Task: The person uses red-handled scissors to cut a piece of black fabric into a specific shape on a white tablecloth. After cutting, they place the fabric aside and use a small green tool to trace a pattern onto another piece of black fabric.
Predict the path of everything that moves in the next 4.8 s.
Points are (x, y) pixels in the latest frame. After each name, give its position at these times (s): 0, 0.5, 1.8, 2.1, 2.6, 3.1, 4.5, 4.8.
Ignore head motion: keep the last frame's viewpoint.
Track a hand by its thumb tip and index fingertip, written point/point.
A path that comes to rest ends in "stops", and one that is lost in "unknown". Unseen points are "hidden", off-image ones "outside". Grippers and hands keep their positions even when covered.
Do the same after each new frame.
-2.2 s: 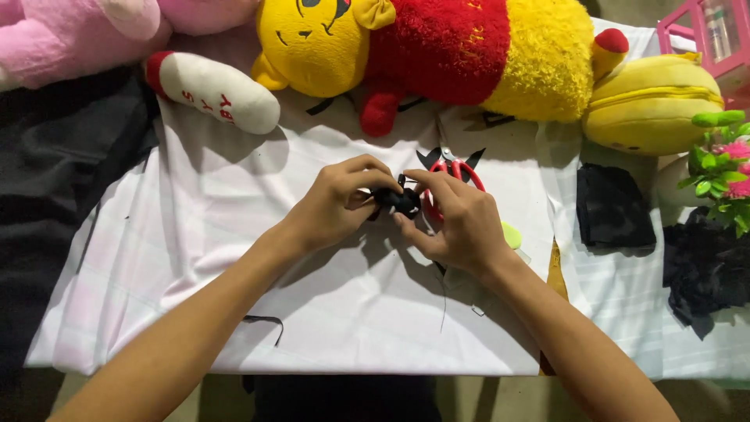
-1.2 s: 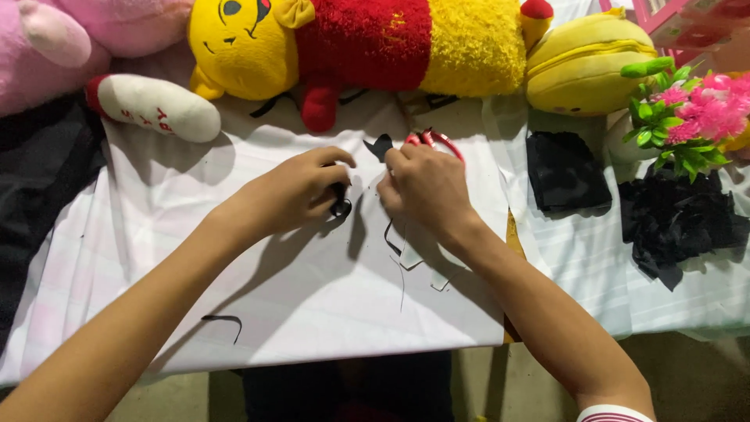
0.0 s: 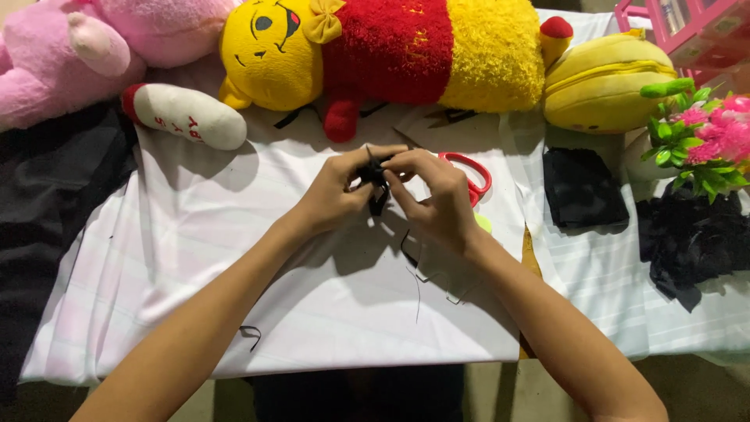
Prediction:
bunch of black fabric scraps: (375, 182) (370, 166) (492, 184) (624, 246) (674, 255) hidden hidden hidden
left hand: (377, 187)/(401, 150) (364, 171)/(385, 146) (479, 180)/(486, 170) (613, 247)/(609, 222) (632, 254)/(640, 233) (670, 246)/(703, 213) (670, 253)/(717, 220) (535, 224)/(543, 220)
right hand: (385, 172)/(382, 165) (371, 201)/(380, 147) (495, 194)/(493, 176) (636, 259)/(651, 240) (666, 269)/(718, 243) (701, 258)/outside outside (572, 214)/(567, 213)

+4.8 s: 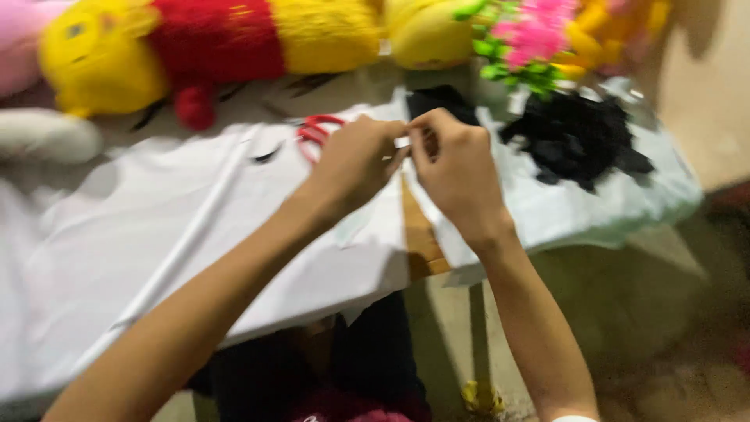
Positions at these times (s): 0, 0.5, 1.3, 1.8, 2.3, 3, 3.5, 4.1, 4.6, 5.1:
long black fabric piece: hidden hidden outside outside (0, 244) (246, 201) (235, 220) (227, 219) (207, 222) (208, 223)
pale gray pattern template: (352, 229) (352, 229) (352, 229) (352, 229) (352, 229) (352, 229) (352, 229) hidden hidden (365, 186)
left hand: (398, 155)/(405, 150) outside outside outside outside (169, 203)/(169, 200) (138, 221)/(124, 199) (366, 208)/(368, 180) (355, 200)/(366, 152) (365, 196)/(364, 132)
right hand: (415, 135)/(411, 135) (17, 281)/(16, 273) outside outside (103, 242)/(76, 234) (328, 168)/(331, 167) (323, 166)/(328, 149) (368, 193)/(376, 144) (367, 192)/(383, 157) (368, 169)/(379, 154)

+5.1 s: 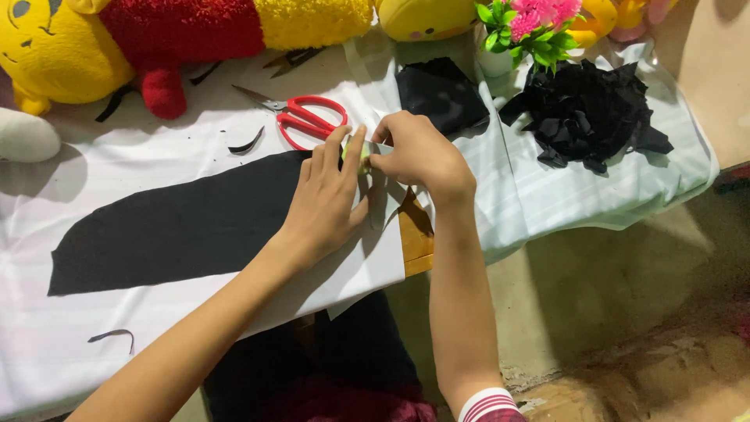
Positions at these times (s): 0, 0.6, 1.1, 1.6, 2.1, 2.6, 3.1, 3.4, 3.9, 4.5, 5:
long black fabric piece: (199, 229) (161, 239) (161, 239) (161, 239) (161, 239) (161, 239) (155, 221) (162, 220) (172, 224) (166, 218) (161, 218)
pale gray pattern template: (366, 182) (275, 148) (223, 202) (199, 193) (229, 196) (256, 205) (261, 193) (267, 200) (279, 201) (271, 203) (265, 215)
green tailor's chalk: (356, 154) (278, 92) (278, 129) (291, 151) (289, 135) (263, 160) (269, 166) (270, 173) (298, 141) (267, 150) (273, 147)
left hand: (365, 192)/(363, 124) (273, 144)/(282, 126) (209, 192)/(219, 187) (188, 181)/(197, 184) (225, 206)/(215, 136) (248, 224)/(247, 186) (235, 213)/(228, 180) (243, 224)/(243, 177) (264, 244)/(262, 196) (276, 227)/(269, 186) (253, 247)/(278, 215)
right hand: (368, 163)/(379, 145) (293, 110)/(289, 97) (284, 129)/(275, 132) (296, 151)/(296, 148) (293, 133)/(293, 136) (272, 165)/(265, 156) (278, 166)/(275, 153) (280, 177)/(279, 164) (307, 143)/(300, 139) (268, 153)/(269, 148) (275, 144)/(275, 141)

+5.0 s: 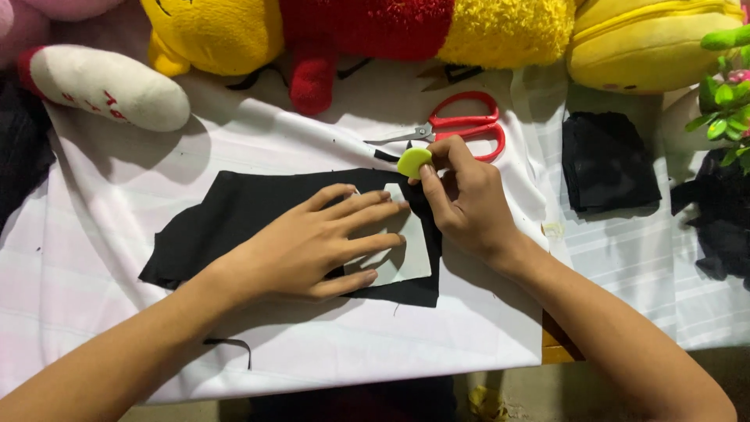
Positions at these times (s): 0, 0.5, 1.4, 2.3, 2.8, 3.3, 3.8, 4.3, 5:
green tailor's chalk: (414, 163) (406, 166) (407, 176) (416, 168) (416, 170) (426, 176) (420, 180) stops
small curved black fabric strip: (388, 156) (388, 156) (397, 167) (415, 125) stops
left hand: (372, 274)/(400, 240) (361, 269)/(400, 239) (360, 272)/(401, 233) (362, 267)/(397, 222) (363, 269)/(399, 225) (368, 274)/(401, 224) (369, 266)/(398, 221) (370, 268)/(400, 223) (374, 269)/(407, 223)
right hand: (423, 162)/(420, 157) (417, 176)/(418, 164) (417, 183)/(414, 169) (426, 175)/(426, 164) (425, 178)/(428, 170) (428, 189)/(440, 184) (419, 181)/(427, 182) (426, 183)/(421, 159) (422, 182)/(422, 163)

